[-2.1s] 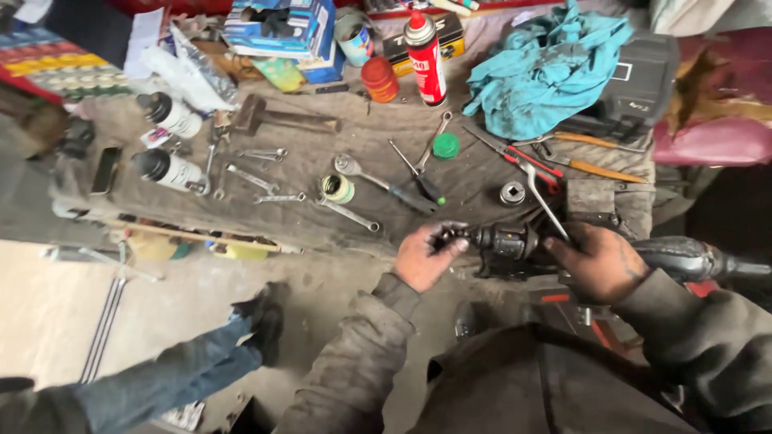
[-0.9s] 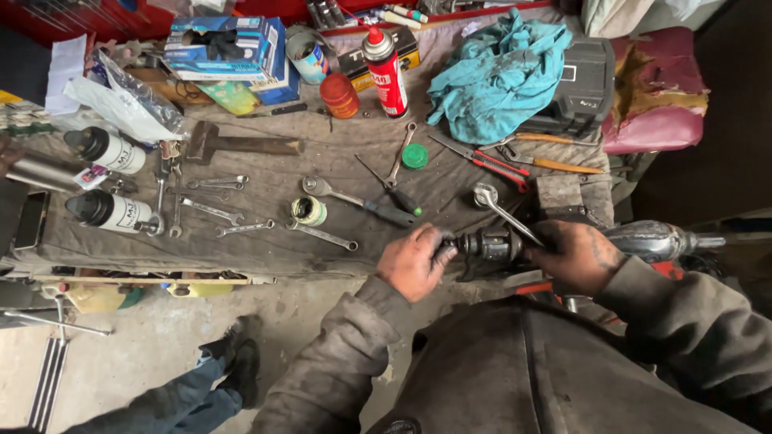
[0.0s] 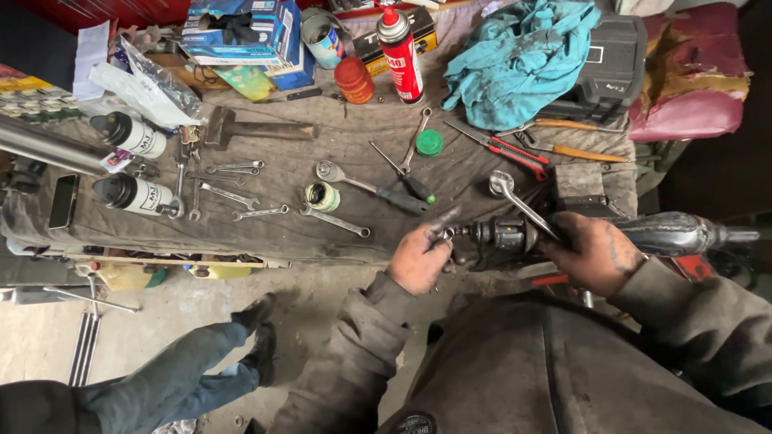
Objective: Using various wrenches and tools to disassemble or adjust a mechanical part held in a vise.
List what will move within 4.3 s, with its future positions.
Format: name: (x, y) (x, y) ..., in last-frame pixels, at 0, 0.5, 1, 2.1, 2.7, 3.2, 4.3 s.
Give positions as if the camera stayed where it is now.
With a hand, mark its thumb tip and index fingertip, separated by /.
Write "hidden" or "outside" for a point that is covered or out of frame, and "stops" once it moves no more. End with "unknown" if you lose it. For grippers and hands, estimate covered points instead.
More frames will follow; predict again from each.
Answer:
large combination wrench: (534, 218) (536, 218) (536, 217) (659, 155) (574, 159) (590, 194) (594, 255)
small combination wrench: (449, 245) (451, 268) (444, 266) hidden hidden hidden hidden
left hand: (449, 245)/(458, 213) (453, 234)/(472, 215) (453, 231)/(457, 226) (466, 231)/(465, 225) (466, 232)/(467, 221) (466, 233)/(466, 226) (459, 262)/(467, 244)
right hand: (544, 247)/(554, 228) (543, 246)/(553, 223) (544, 246)/(550, 224) (612, 177)/(608, 174) (560, 165)/(554, 167) (550, 220)/(544, 208) (561, 259)/(550, 244)

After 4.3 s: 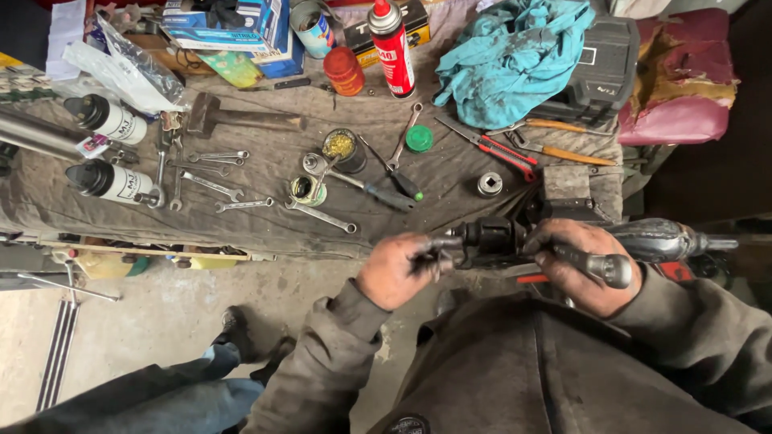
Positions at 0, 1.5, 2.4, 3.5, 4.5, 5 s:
large combination wrench: (579, 259) (595, 260) (590, 257) (534, 225) (554, 196) (563, 199)
small combination wrench: hidden (433, 257) (434, 255) (430, 283) (436, 280) (438, 280)
left hand: (445, 261)/(453, 244) (430, 257)/(426, 254) (443, 267)/(429, 252) (448, 237)/(444, 227) stops
right hand: (546, 262)/(536, 246) (551, 260)/(540, 249) (547, 259)/(538, 248) (534, 243)/(541, 218) (557, 205)/(558, 178) (535, 231)/(537, 217)

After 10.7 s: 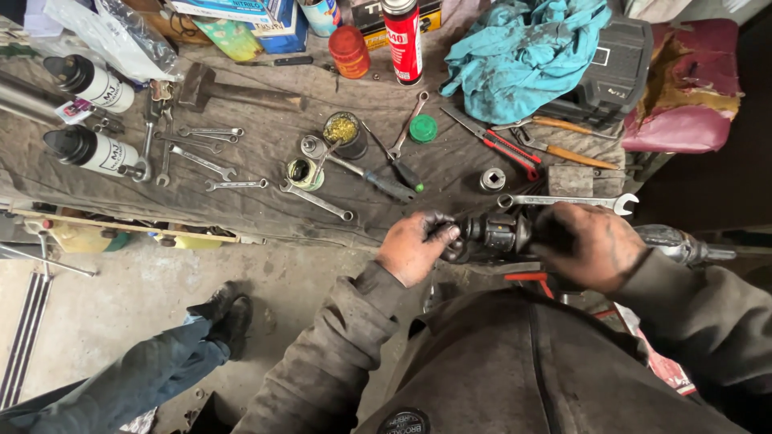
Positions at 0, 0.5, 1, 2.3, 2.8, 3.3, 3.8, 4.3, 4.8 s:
large chrome socket: (492, 180) (492, 180) (492, 180) (483, 177) (568, 218) (528, 235) stops
round flanged metal adapter: (525, 234) (527, 233) (529, 233) (446, 169) stops
left hand: (453, 231)/(453, 224) (454, 232)/(452, 223) (455, 232)/(450, 222) (459, 234)/(450, 226) (459, 234)/(460, 225) (459, 232)/(462, 226) (459, 232)/(463, 223) (459, 235)/(461, 225) (512, 269)/(485, 201)
right hand: (538, 248)/(546, 217) (537, 253)/(533, 209) (556, 236)/(543, 201) (487, 196)/(497, 165) (586, 237)/(592, 197) (544, 259)/(556, 205) (542, 258)/(542, 214) (535, 261)/(544, 219) (533, 260)/(545, 226)

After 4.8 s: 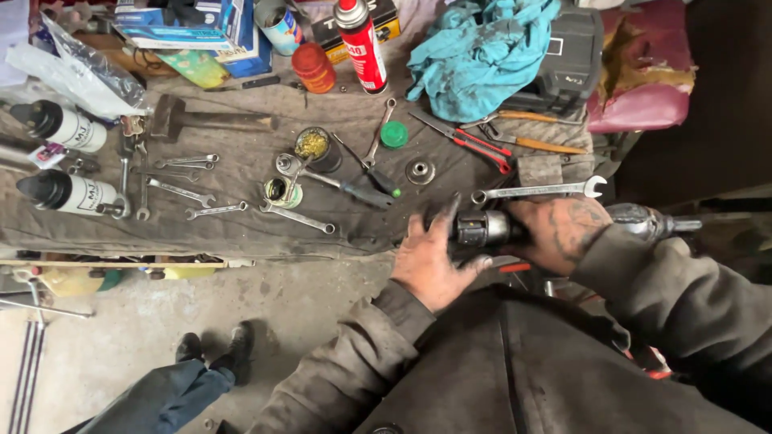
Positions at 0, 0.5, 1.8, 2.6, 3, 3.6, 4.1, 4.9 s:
large chrome socket: (497, 227) (501, 231) (503, 235) (504, 231) (489, 228) (497, 228) (473, 160) (463, 166)
left hand: (484, 263)/(452, 199) (493, 254)/(484, 209) (490, 261)/(483, 208) (484, 256)/(480, 208) (476, 255)/(471, 207) (470, 255)/(459, 205) (480, 254)/(469, 202) (492, 251)/(489, 202)
right hand: (505, 251)/(514, 217) (504, 261)/(504, 209) (512, 262)/(520, 219) (537, 241)/(531, 201) (526, 228)/(510, 198) (515, 253)/(510, 214) (473, 177)/(486, 147) (712, 301)/(720, 292)

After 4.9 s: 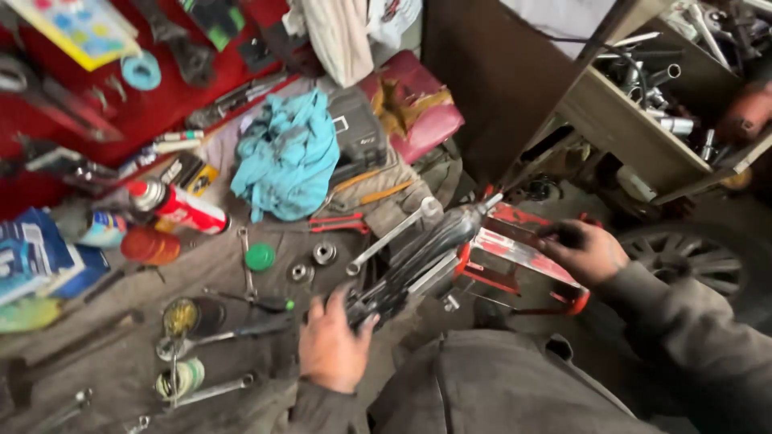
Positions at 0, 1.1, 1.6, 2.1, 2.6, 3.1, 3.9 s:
left hand: (374, 320)/(345, 283) (348, 319)/(319, 301) (364, 317)/(334, 292) (373, 310)/(340, 283) (379, 321)/(349, 283) (379, 325)/(348, 284) (381, 315)/(351, 284)
right hand: (540, 245)/(542, 234) (633, 97)/(649, 78) unknown

